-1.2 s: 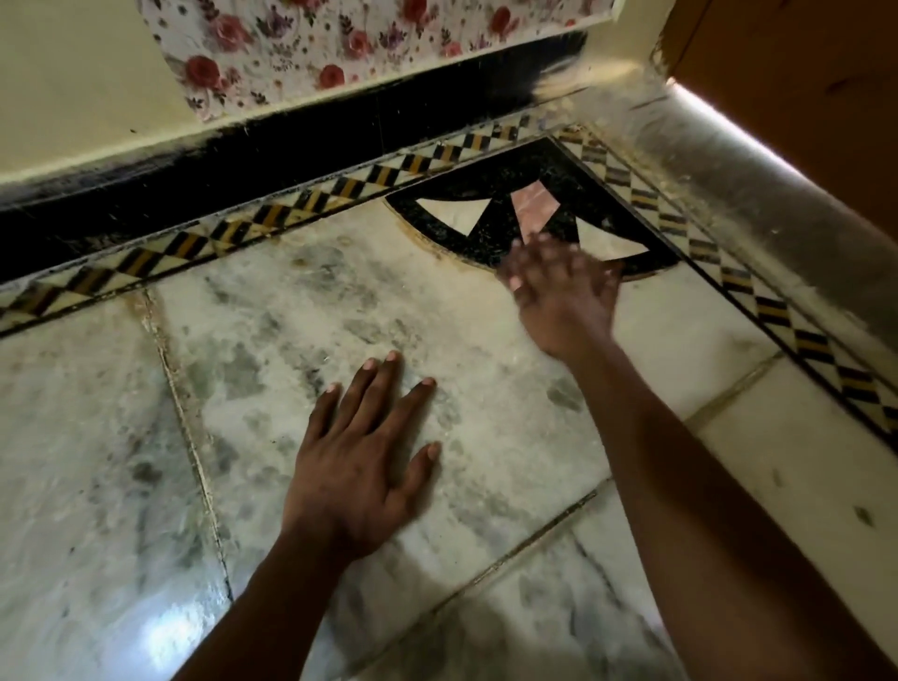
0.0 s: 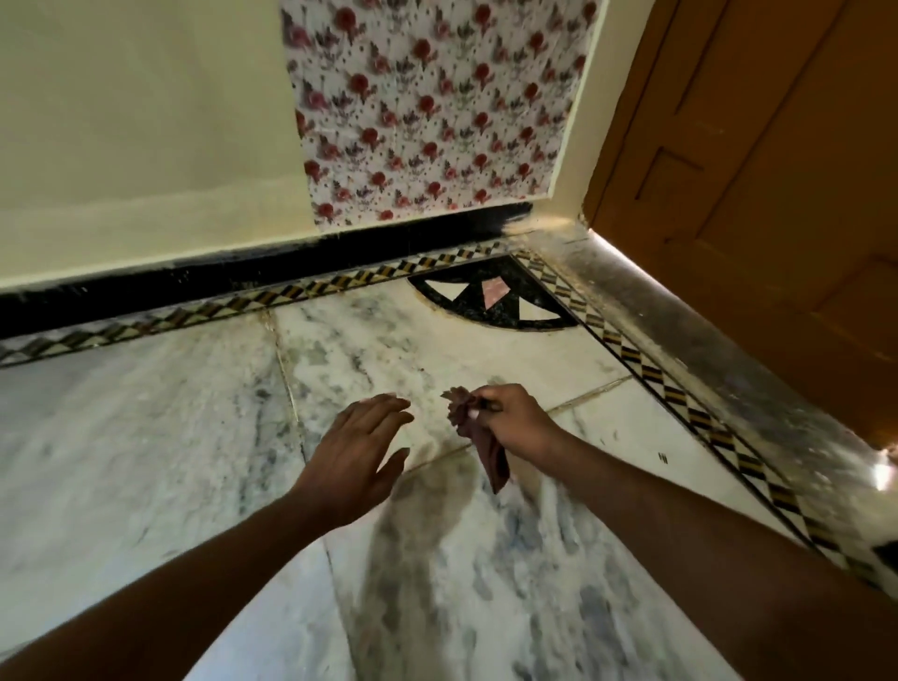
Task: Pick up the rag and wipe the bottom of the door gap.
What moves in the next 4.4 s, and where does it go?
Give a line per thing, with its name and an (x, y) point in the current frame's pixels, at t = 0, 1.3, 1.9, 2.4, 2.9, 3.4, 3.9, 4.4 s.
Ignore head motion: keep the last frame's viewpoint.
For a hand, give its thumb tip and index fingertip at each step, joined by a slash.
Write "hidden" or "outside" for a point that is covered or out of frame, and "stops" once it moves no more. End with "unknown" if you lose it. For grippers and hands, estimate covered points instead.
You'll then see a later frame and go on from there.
maroon rag: (480, 433) (543, 366) (532, 384) (482, 417) (470, 376) (452, 441) (513, 480) (550, 340)
left hand: (407, 448)/(409, 421) (571, 397)/(527, 400) (488, 377)/(501, 395) (440, 363)/(456, 381) (441, 268)/(456, 298) (416, 376)/(412, 374) (460, 406)/(455, 390) (490, 313)/(516, 298)
right hand: (475, 416)/(464, 412) (524, 328)/(541, 336) (546, 362)/(566, 350) (509, 480)/(495, 439) (543, 384)/(497, 383) (492, 436)/(510, 413) (544, 483)/(558, 428) (583, 322)/(588, 309)

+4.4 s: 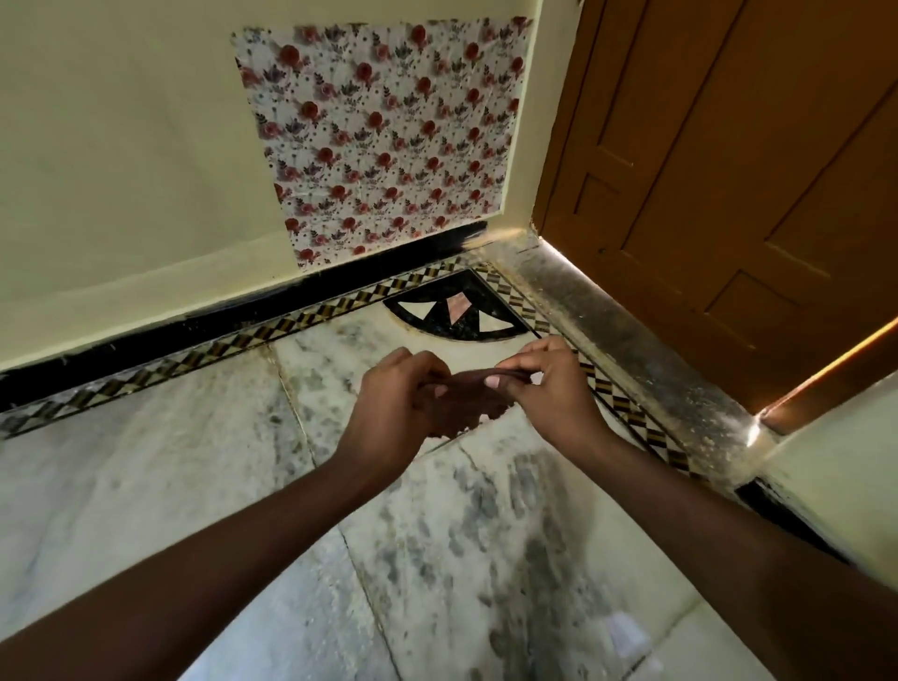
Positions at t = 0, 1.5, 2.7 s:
maroon rag: (469, 400) hidden outside

